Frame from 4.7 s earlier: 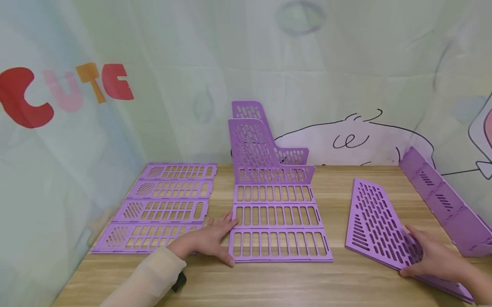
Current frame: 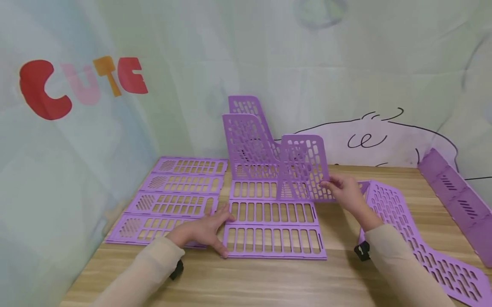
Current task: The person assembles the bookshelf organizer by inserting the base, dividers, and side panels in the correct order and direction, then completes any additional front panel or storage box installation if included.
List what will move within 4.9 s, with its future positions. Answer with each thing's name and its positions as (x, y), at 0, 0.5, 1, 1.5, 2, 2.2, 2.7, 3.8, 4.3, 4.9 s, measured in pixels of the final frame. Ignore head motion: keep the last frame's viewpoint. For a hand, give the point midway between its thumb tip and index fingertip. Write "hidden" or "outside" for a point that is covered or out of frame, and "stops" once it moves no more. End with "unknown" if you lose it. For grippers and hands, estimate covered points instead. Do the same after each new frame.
purple L-shaped perforated divider panel: (310, 175) (311, 174) (309, 174) (295, 175) (259, 174) (256, 173) (256, 173) (266, 169) stops
right hand: (311, 181) (323, 183) (336, 184) (322, 183) (293, 184) (287, 184) (288, 185) (322, 168) (401, 200) (419, 246)

